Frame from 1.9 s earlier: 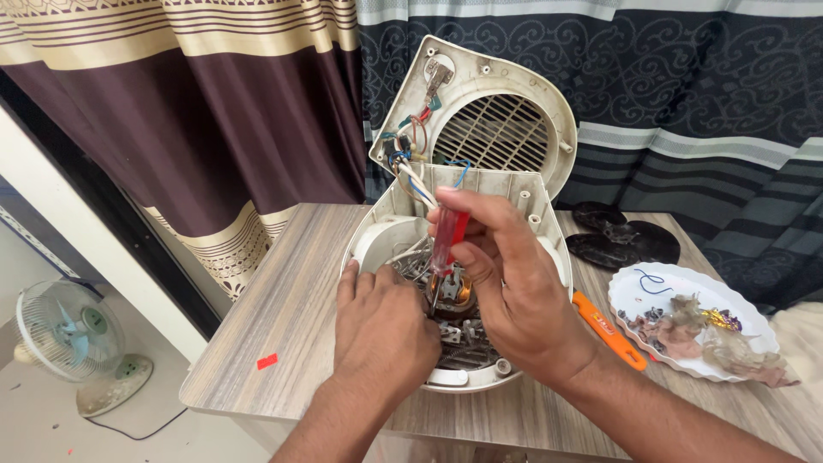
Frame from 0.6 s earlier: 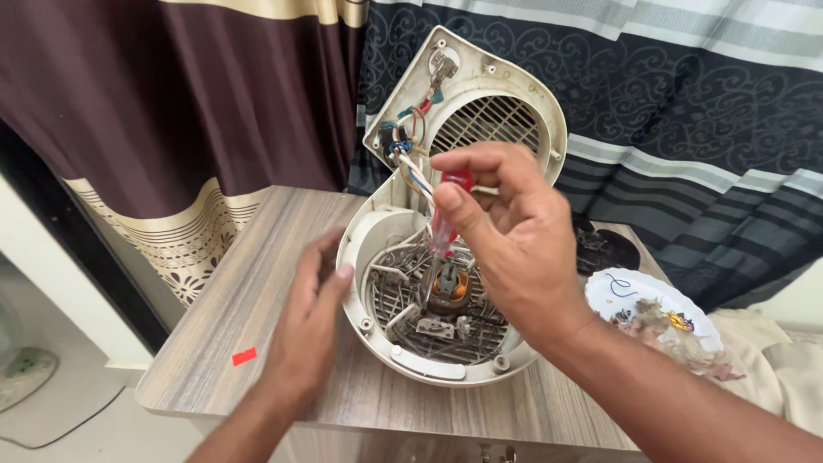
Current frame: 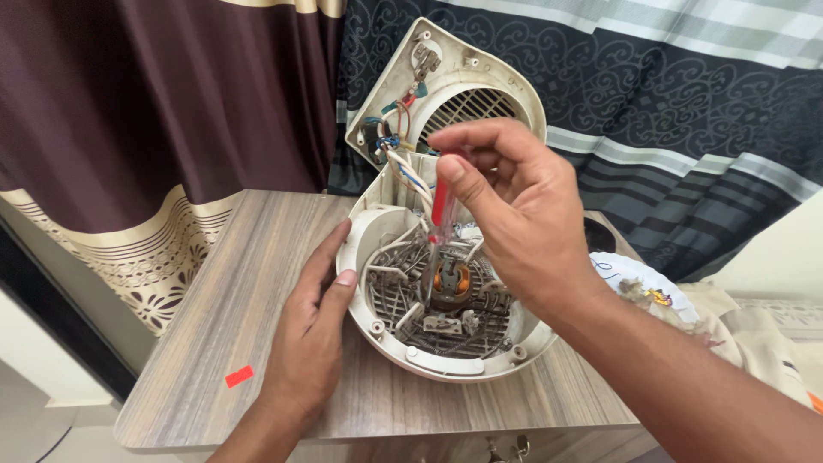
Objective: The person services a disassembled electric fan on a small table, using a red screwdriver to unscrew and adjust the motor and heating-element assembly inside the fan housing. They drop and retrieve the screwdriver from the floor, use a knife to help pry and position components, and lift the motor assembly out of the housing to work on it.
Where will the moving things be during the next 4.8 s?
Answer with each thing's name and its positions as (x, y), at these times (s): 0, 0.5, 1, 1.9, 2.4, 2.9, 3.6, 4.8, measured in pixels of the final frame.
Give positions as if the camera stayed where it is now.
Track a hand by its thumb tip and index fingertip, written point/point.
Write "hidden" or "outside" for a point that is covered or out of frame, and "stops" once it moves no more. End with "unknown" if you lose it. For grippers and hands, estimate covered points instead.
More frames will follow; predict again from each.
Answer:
red-handled screwdriver: (440, 228) (446, 223) (447, 226) (459, 229) (437, 204) (438, 209) (433, 216) (440, 214)
left hand: (350, 271)/(348, 225) (352, 272)/(349, 227) (365, 298)/(334, 218) (379, 313)/(365, 236) (370, 293)/(333, 220) (368, 291)/(335, 226) (369, 292)/(336, 228) (362, 290)/(330, 225)
right hand: (441, 160)/(436, 139) (459, 159)/(445, 129) (465, 159)/(450, 131) (462, 202)/(471, 142) (431, 171)/(442, 120) (434, 181)/(444, 132) (436, 177)/(432, 138) (459, 90)/(439, 140)

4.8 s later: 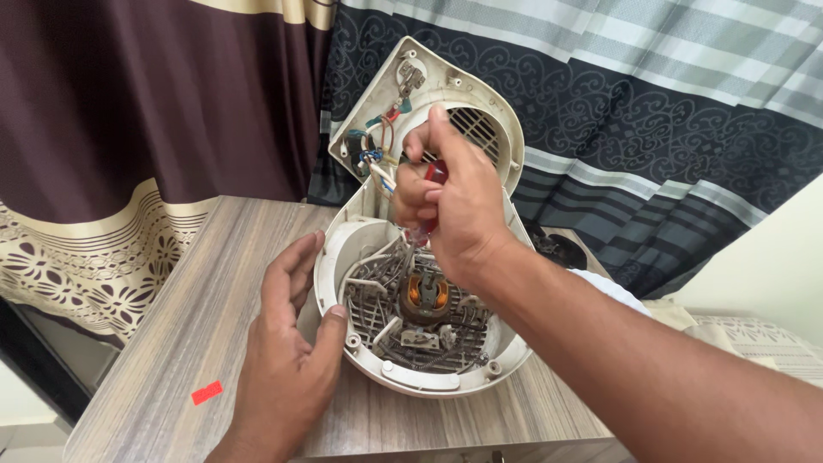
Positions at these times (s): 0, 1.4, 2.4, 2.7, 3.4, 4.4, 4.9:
left hand: (339, 305)/(308, 237) (348, 303)/(327, 243) (348, 297)/(325, 238) (354, 302)/(330, 243) (361, 308)/(335, 244) (351, 308)/(321, 243) (348, 308)/(315, 243)
right hand: (443, 108)/(422, 156) (438, 246)/(416, 241) (438, 247)/(419, 242) (446, 247)/(426, 243) (457, 244)/(437, 239) stops

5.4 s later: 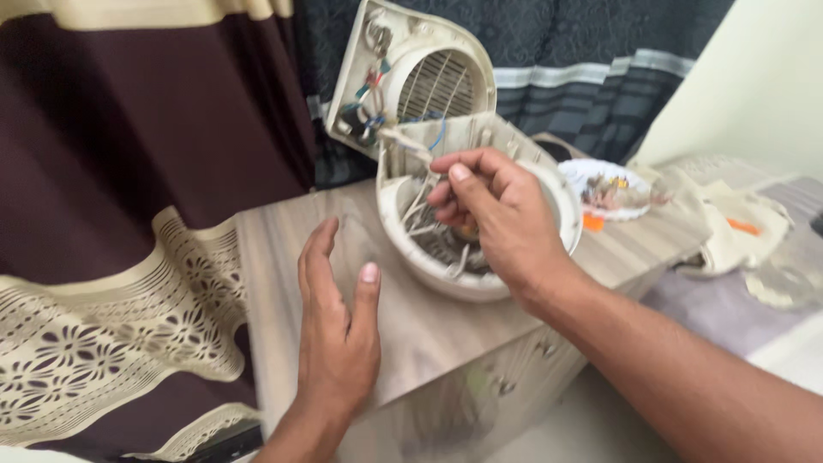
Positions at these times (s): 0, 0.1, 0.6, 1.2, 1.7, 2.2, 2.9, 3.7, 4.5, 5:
red-handled screwdriver: hidden hidden hidden outside outside outside outside outside (447, 144) (496, 130)
left hand: (367, 269)/(331, 223) (344, 277)/(309, 229) outside/(139, 408) outside outside outside outside outside/(11, 458) (396, 113)/(384, 94) (460, 132)/(441, 104)
right hand: (459, 169)/(437, 172) (437, 173)/(416, 177) (267, 314)/(251, 311) outside outside outside outside (214, 443)/(210, 422) (533, 165)/(518, 152) (471, 189)/(456, 177)

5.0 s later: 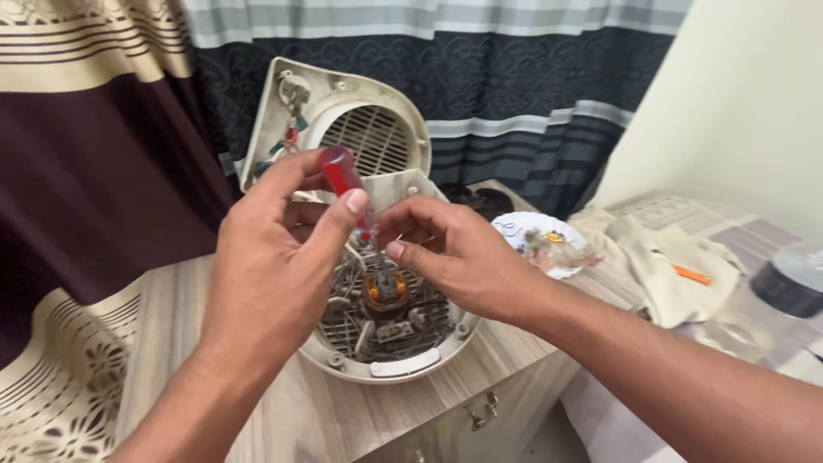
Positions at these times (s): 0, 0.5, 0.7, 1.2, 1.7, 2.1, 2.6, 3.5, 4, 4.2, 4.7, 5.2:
red-handled screwdriver: (359, 215) (444, 184) (535, 143) (583, 175) (595, 172) (593, 162) (576, 62) (422, 202) (422, 203) (420, 202) (420, 201) (411, 213)
orange-handled knife: hidden hidden (481, 273) (481, 273) (471, 280) (500, 262) (438, 99) (267, 260) (262, 285) (264, 287) stops
left hand: (359, 199)/(346, 167) (399, 172)/(391, 159) (457, 209)/(452, 201) (440, 260)/(445, 259) (436, 275)/(443, 263) (452, 271)/(456, 260) (410, 113)/(397, 88) (266, 251)/(260, 267) (217, 252)/(243, 266) (217, 253)/(242, 266) (224, 259)/(251, 275) (221, 261)/(247, 281)
right hand: (391, 249)/(379, 234) (422, 217)/(418, 192) (505, 167)/(505, 146) (550, 193)/(548, 177) (557, 192)/(557, 176) (556, 181)/(554, 167) (530, 79)/(531, 51) (408, 215)/(415, 179) (407, 215)/(414, 181) (405, 214)/(412, 181) (402, 213)/(411, 177) (393, 228)/(399, 185)

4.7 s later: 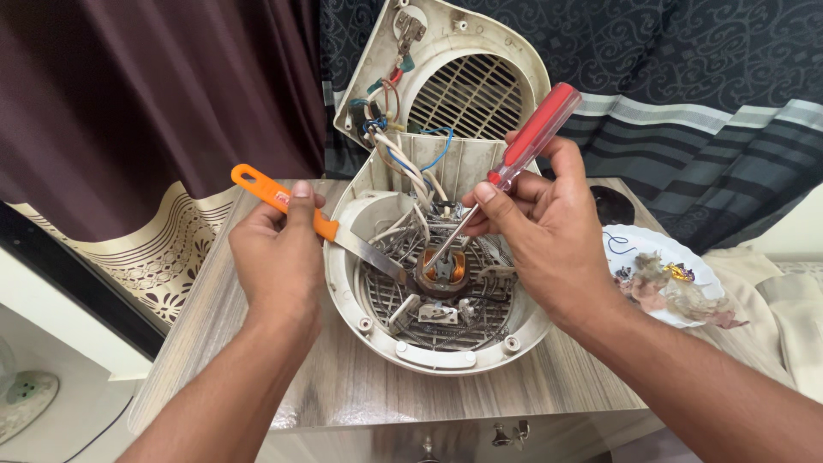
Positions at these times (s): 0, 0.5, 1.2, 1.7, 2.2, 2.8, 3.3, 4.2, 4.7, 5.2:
red-handled screwdriver: (504, 175) (488, 186) (490, 186) (466, 220) (466, 224) (463, 222) (471, 221) (434, 220) stops
orange-handled knife: (321, 226) (323, 227) (321, 231) (325, 230) (313, 233) (308, 244) (294, 242) (299, 253) (303, 253) (304, 259)
left hand: (302, 185)/(323, 208) (299, 187)/(319, 212) (298, 193)/(321, 213) (320, 187)/(338, 211) (301, 188)/(323, 213) (305, 211)/(315, 220) (300, 208)/(313, 222) (293, 217)/(313, 228) (289, 218)/(310, 229) (287, 228)/(308, 239)
right hand: (484, 186)/(509, 147) (470, 199)/(492, 153) (470, 201)/(493, 147) (457, 242)/(523, 114) (460, 246)/(525, 124) (454, 245)/(513, 135) (458, 242)/(526, 139) (420, 179)/(446, 136) (427, 164)/(432, 136) (423, 147)/(414, 142)

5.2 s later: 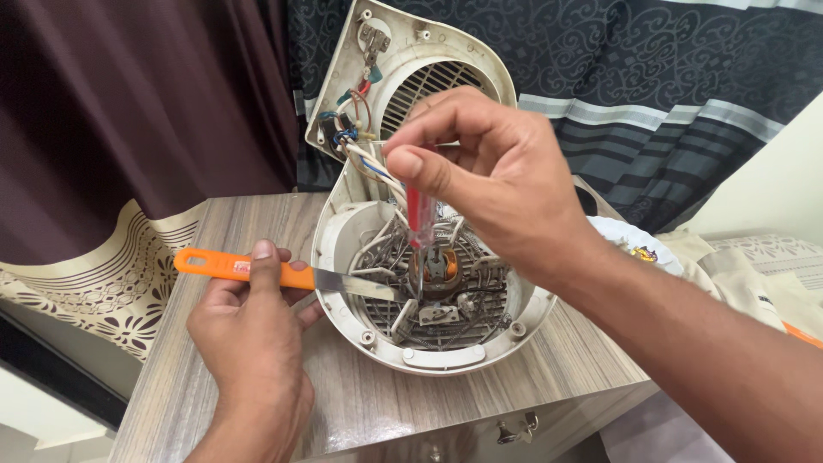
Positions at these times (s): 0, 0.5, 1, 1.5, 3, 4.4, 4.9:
red-handled screwdriver: (420, 225) (425, 232) (409, 233) (414, 230) (416, 232) (405, 232) (407, 234)
left hand: (262, 246)/(285, 255) (267, 245)/(292, 257) (267, 240)/(288, 249) (261, 248)/(284, 259) (251, 244)/(302, 274) (247, 252)/(305, 273) (246, 253)/(304, 274)
right hand: (404, 155)/(394, 151) (407, 169)/(398, 158) (390, 181)/(382, 169) (395, 177)/(380, 170) (394, 168)/(394, 156) (402, 161)/(372, 158) (396, 160)/(370, 154)

